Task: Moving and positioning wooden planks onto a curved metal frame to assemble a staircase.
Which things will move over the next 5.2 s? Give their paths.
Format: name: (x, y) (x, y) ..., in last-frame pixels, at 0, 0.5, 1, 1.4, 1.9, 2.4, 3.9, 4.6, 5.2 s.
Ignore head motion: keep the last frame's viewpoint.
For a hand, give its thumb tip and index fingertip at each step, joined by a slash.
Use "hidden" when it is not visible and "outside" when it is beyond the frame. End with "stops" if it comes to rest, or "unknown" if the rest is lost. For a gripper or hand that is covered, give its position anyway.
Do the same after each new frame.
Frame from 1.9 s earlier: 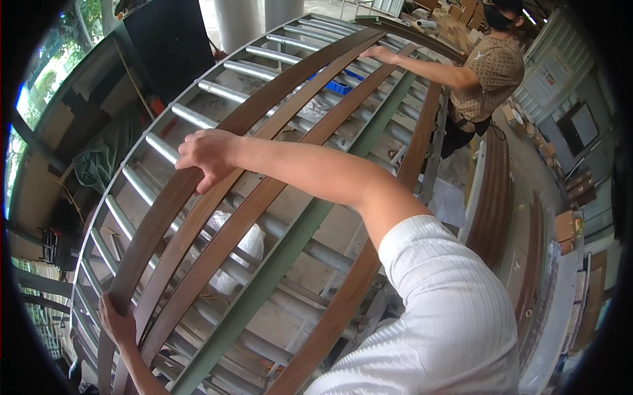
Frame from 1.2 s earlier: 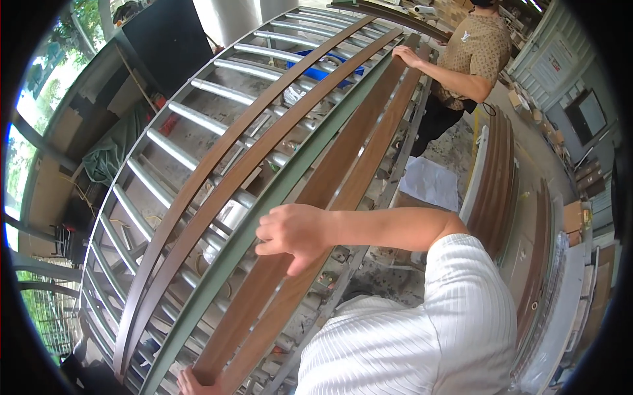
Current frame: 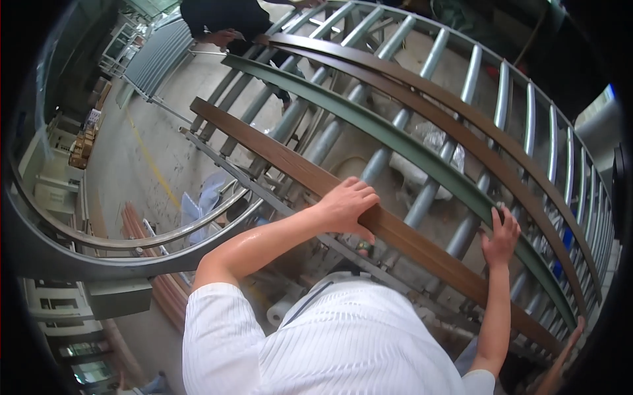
long dark brown plank: (381, 223) (368, 212) (368, 212) hidden hidden hidden hidden hidden hidden
long brown plank with green underside: (420, 155) (398, 187) (383, 214) (371, 223) (369, 225) (376, 220) (375, 214) (372, 218) (378, 226)
left hand: (371, 234)/(376, 196) (379, 179)/(363, 161) (356, 219)/(359, 184) (346, 225)/(350, 189) (346, 229)/(347, 195) (348, 226)/(350, 190) (355, 230)/(369, 188) (351, 231)/(365, 188) (353, 230)/(358, 199)
right hand: (483, 233)/(498, 205) (487, 258)/(501, 247) (481, 298)/(495, 278) (467, 310)/(487, 289) (474, 309)/(492, 293) (479, 311)/(496, 287) (470, 307)/(491, 278) (478, 305)/(498, 290) (469, 308)/(491, 289)

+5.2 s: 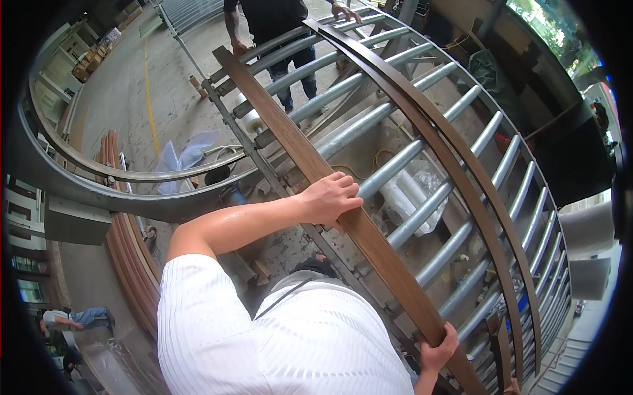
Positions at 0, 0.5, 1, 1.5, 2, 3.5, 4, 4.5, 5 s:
long brown plank with green underside: (364, 235) (360, 237) (423, 310) (430, 308) (436, 299) (445, 363) (445, 363) hidden hidden
medium wood-grain plank: hidden hidden (514, 357) (514, 357) (514, 357) (482, 359) (470, 364) (457, 318) (398, 254)
bunch of short wood-grain planks: hidden hidden (505, 344) (505, 344) (505, 344) (468, 368) (453, 366) (434, 379) (423, 367)
left hand: (339, 230)/(355, 203) (337, 236)/(352, 205) (324, 208)/(344, 185) (320, 187)/(337, 162) (317, 192)/(346, 166) (471, 320)/(513, 293) (428, 340)/(445, 322) (344, 218)/(371, 202) (276, 149)/(304, 135)
right hand: (420, 338)/(446, 326) (422, 337)/(446, 323) (401, 311)/(422, 303) (408, 309)/(431, 299) (415, 309)/(440, 297) (483, 347)/(474, 342) (468, 383)/(476, 372) (458, 394)/(458, 383) (455, 387)/(454, 378)

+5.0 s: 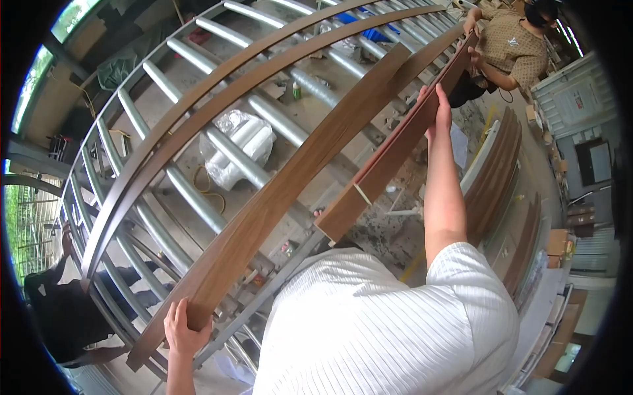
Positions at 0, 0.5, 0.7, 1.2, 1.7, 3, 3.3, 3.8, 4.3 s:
medium wood-grain plank: (287, 183) (249, 224) (214, 259) (213, 265) (206, 273) (300, 166) stops
bunch of short wood-grain planks: (415, 123) (387, 134) (406, 126) (423, 95) (417, 86) (373, 107) (394, 87) (422, 60) (414, 63)
left hand: (208, 323)/(186, 299) (189, 315)/(174, 292) (189, 317)/(169, 294) (213, 297)/(179, 279) (186, 321)/(156, 309) (229, 279)/(197, 244) (288, 221)/(267, 179) (360, 130)/(348, 99) (381, 116)/(362, 90)
right hand: (439, 84)/(428, 86) (421, 86)/(412, 86) (420, 83)/(409, 83) (433, 75)/(420, 78) (425, 64)/(416, 70) (383, 94)/(382, 100) (390, 75)/(388, 85) (421, 53)/(422, 62) (427, 48)/(435, 54)

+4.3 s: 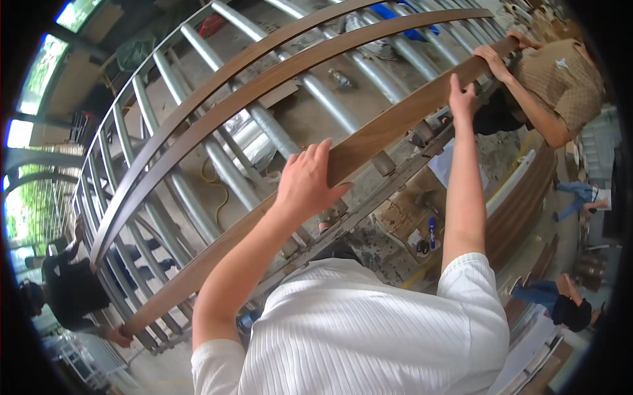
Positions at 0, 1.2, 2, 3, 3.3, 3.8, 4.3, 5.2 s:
bunch of short wood-grain planks: (420, 104) (409, 113) (421, 99) stops
long reddish-brown plank: (252, 91) (241, 96) (274, 111) (226, 126) (197, 158) (154, 168) (154, 168) (182, 166)
long wood-grain plank: (229, 69) (229, 69) (229, 69) (229, 69) (229, 69) (229, 69) (229, 69) (236, 125)
left hand: (347, 184)/(329, 146) (191, 147)/(184, 126) (184, 208)/(175, 177) (206, 167)/(191, 145) (189, 201)/(172, 185) (216, 275)/(193, 244) (226, 275)/(204, 250) (132, 256)/(116, 239)
right hand: (455, 73)/(466, 81) (410, 104)/(415, 85) (358, 70)/(340, 55) (369, 181)/(365, 152) (355, 176)/(351, 150) (308, 204)/(297, 165) (270, 171)/(244, 126) (270, 127)/(248, 102)

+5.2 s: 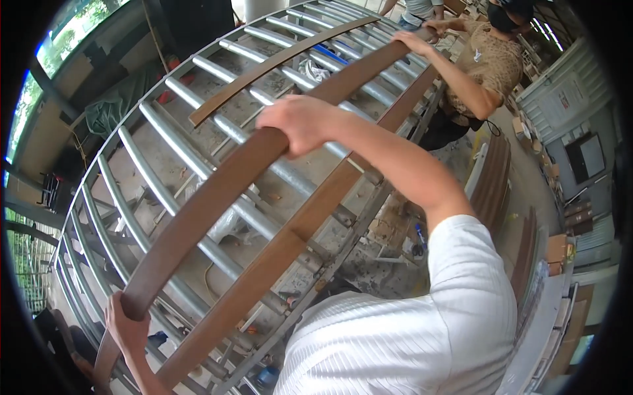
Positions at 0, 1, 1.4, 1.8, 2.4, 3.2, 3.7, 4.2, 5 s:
long reddish-brown plank: (257, 158) (208, 330) (205, 328) (265, 272) (296, 238) hidden hidden hidden hidden
long wood-grain plank: (255, 153) (208, 317) (209, 312) (281, 250) (300, 225) (318, 216) stops
shorter brown plank: (277, 59) (277, 59) (277, 59) (277, 59) (277, 59) (277, 59) (290, 74) (322, 189) (335, 182)
left hand: (142, 313)/(121, 294) (237, 332)/(209, 320) (234, 339)/(205, 329) (218, 353)/(193, 340) (215, 355)/(189, 336) (233, 345)/(194, 327) (232, 345)/(190, 322) (224, 351)/(179, 322) (256, 295)/(228, 281)
right hand: (283, 154)/(262, 133) (351, 186)/(323, 166) (346, 191)/(323, 172) (322, 212)/(303, 199) (325, 216)/(303, 201) (238, 103)/(223, 81) (247, 136)/(230, 118) (284, 274)/(255, 249) (285, 263)/(262, 232)

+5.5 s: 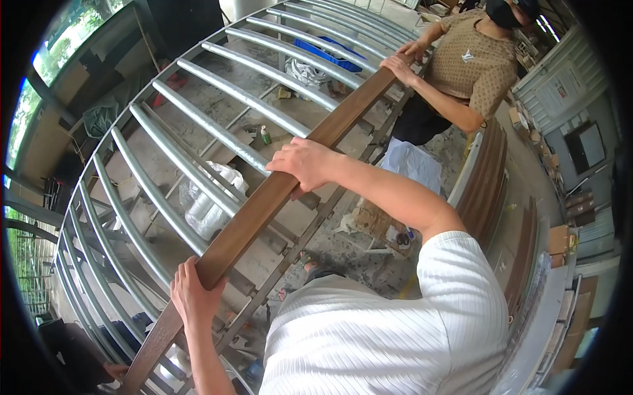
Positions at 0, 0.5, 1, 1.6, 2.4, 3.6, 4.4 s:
shorter brown plank: (321, 138) (252, 204) (208, 259) (174, 299) (163, 290) (137, 276) (137, 276)
stack of wood-grain planks: (277, 188) (225, 238) (189, 285) (165, 310) (153, 300) (124, 297) (124, 297)
left hand: (222, 282)/(196, 262) (221, 269)/(193, 253) (179, 326)/(153, 309) (157, 351)/(135, 339) (158, 343)/(135, 341) (345, 340)/(340, 348) (438, 334)/(440, 329)
right hand: (293, 198)/(270, 170) (312, 168)/(281, 146) (274, 204)/(244, 186) (234, 248)/(203, 233) (225, 252)/(190, 230) (284, 363)/(276, 371) (350, 338)/(342, 333)

